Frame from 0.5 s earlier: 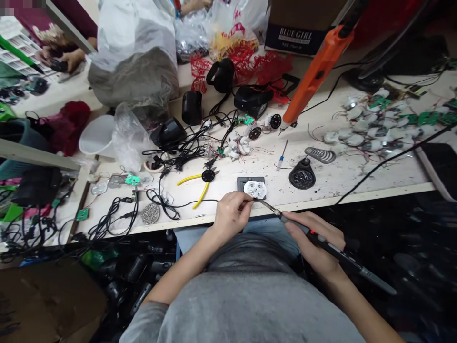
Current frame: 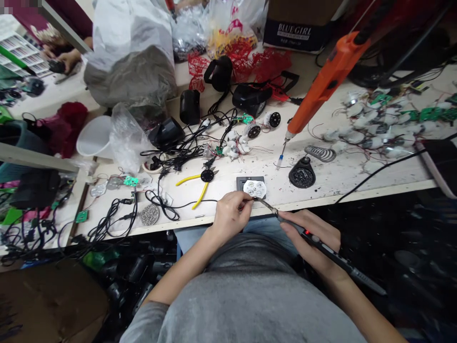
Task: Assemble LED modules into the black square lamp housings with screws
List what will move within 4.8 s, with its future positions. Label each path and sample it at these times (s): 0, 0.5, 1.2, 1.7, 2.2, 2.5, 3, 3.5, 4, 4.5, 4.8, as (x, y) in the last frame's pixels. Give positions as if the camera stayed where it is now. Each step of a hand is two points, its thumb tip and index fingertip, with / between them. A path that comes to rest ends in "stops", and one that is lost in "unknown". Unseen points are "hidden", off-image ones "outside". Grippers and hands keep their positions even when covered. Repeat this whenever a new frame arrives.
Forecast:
soldering iron: (316, 241) (316, 243) (317, 242) (316, 244) (284, 205) (272, 201) (268, 197) (274, 205) (276, 201) (275, 199) (273, 197)
left hand: (249, 200)/(251, 202) (246, 202)/(250, 201) (247, 203)/(251, 201) (245, 201)/(252, 204) (236, 204)/(242, 196) (226, 205)/(234, 195) (229, 197)/(228, 186) (381, 106)/(393, 89) (234, 194)/(234, 193) (235, 211)/(236, 200) (231, 209)/(237, 206)
right hand: (284, 222)/(279, 213) (283, 224)/(278, 215) (283, 222)/(278, 214) (283, 224)/(279, 216) (263, 200)/(264, 184) (254, 197)/(253, 181) (254, 195)/(253, 181) (257, 195)/(256, 182) (256, 197)/(255, 181) stops

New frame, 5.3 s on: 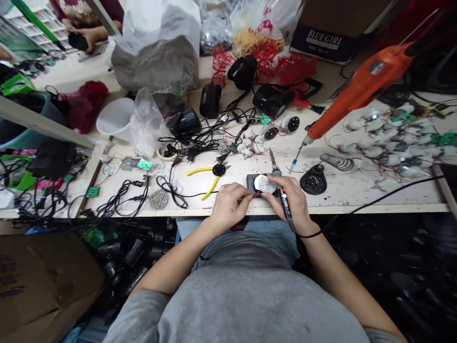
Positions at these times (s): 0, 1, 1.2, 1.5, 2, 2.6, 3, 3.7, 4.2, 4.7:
soldering iron: (283, 197) (264, 207) (272, 206) (282, 207) (283, 211) (358, 233) (368, 238) (329, 231) (332, 236) (324, 232)
white LED module: (265, 184) (255, 181) (258, 182) (260, 183) stops
left hand: (251, 197)/(252, 198) (248, 200)/(250, 187) (246, 198)/(249, 189) (255, 201)/(262, 195) (265, 198)/(262, 198) (270, 197)/(259, 191) (266, 197)/(258, 196) (260, 194)/(259, 198) (255, 194)/(256, 198) (253, 192)/(255, 198)
right hand: (264, 192)/(267, 178) (256, 201)/(253, 192) (260, 199)/(260, 190) (263, 196)/(270, 187) (269, 203)/(270, 192) (337, 210)/(335, 200) (344, 215)/(338, 202) (299, 212)/(294, 200) (299, 218)/(291, 210) (293, 216)/(287, 207)

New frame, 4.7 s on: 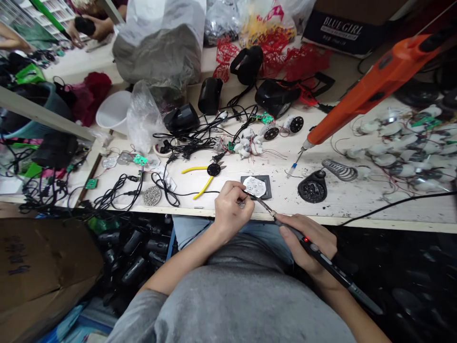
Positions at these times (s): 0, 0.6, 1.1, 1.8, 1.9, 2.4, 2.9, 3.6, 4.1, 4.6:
soldering iron: (312, 248) (305, 245) (302, 244) (300, 244) (299, 244) (312, 255) (321, 258) (320, 259) (308, 252) (302, 250)
right hand: (283, 225)/(275, 216) (276, 222)/(269, 214) (275, 223)/(268, 214) (273, 222)/(266, 213) (273, 222)/(266, 214) (281, 227)/(273, 221) (289, 231)/(280, 222) (288, 231)/(281, 223) (280, 227)/(273, 219) (275, 225)/(270, 218)

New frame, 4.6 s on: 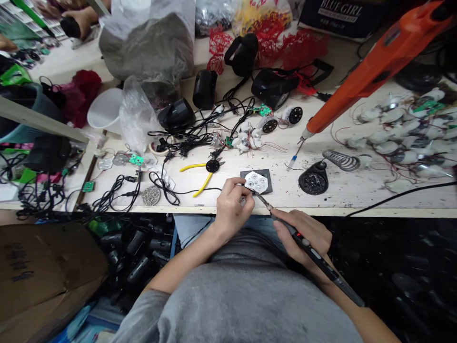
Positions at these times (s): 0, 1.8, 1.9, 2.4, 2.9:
soldering iron: (306, 243) (393, 190) (393, 195) (384, 200) (384, 200)
orange electric screwdriver: (368, 71) (368, 71) (368, 71) (360, 77) (336, 107)
left hand: (246, 191)/(250, 195) (243, 193)/(244, 192) (235, 189)/(235, 187) (220, 170)/(213, 157) (220, 170)/(213, 160)
right hand: (278, 219)/(272, 212) (337, 178)/(337, 168) (323, 183)/(325, 175) (313, 116)/(413, 64) (296, 108)/(305, 106)

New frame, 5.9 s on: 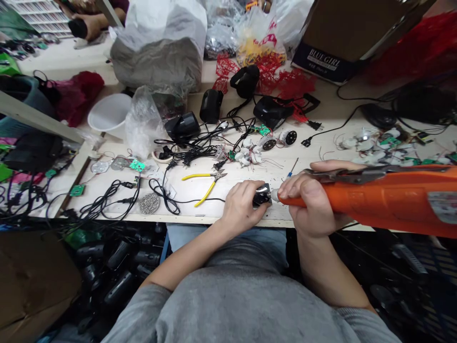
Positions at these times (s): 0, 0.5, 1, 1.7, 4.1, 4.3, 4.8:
orange electric screwdriver: hidden hidden hidden (332, 137) (336, 106) stops
white LED module: (263, 195) (262, 196) (259, 196) (256, 188) hidden hidden hidden
round black perforated cap: (261, 195) (261, 195) (259, 195) (251, 185) hidden hidden hidden
left hand: (265, 201)/(265, 186) (266, 204)/(264, 184) (263, 203)/(259, 186) (264, 199)/(249, 176) (151, 256)/(148, 261) (168, 201)/(170, 203) (197, 155)/(202, 152)

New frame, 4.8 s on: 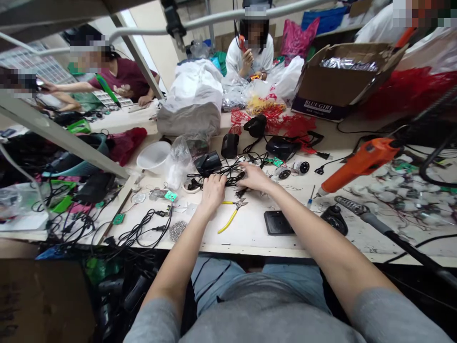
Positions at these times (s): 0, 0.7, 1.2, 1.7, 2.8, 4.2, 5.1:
orange electric screwdriver: (356, 166) (356, 166) (356, 166) (356, 166) (343, 157) (330, 204) (360, 208)
LED module with black cap, green board and cord: (241, 173) (307, 163) (284, 219) (288, 221) (282, 223) stops
left hand: (221, 185)/(225, 182) (224, 182)/(227, 180) (209, 223)/(221, 214) (271, 243)/(272, 218) (289, 236)/(284, 215) (290, 234)/(289, 220) (297, 236)/(290, 218)
right hand: (237, 183)/(237, 164) (329, 152)/(302, 130) (277, 227)/(281, 200) (279, 221)/(295, 205) (309, 166)/(342, 139) (383, 225)/(304, 196) (395, 221)/(316, 190)

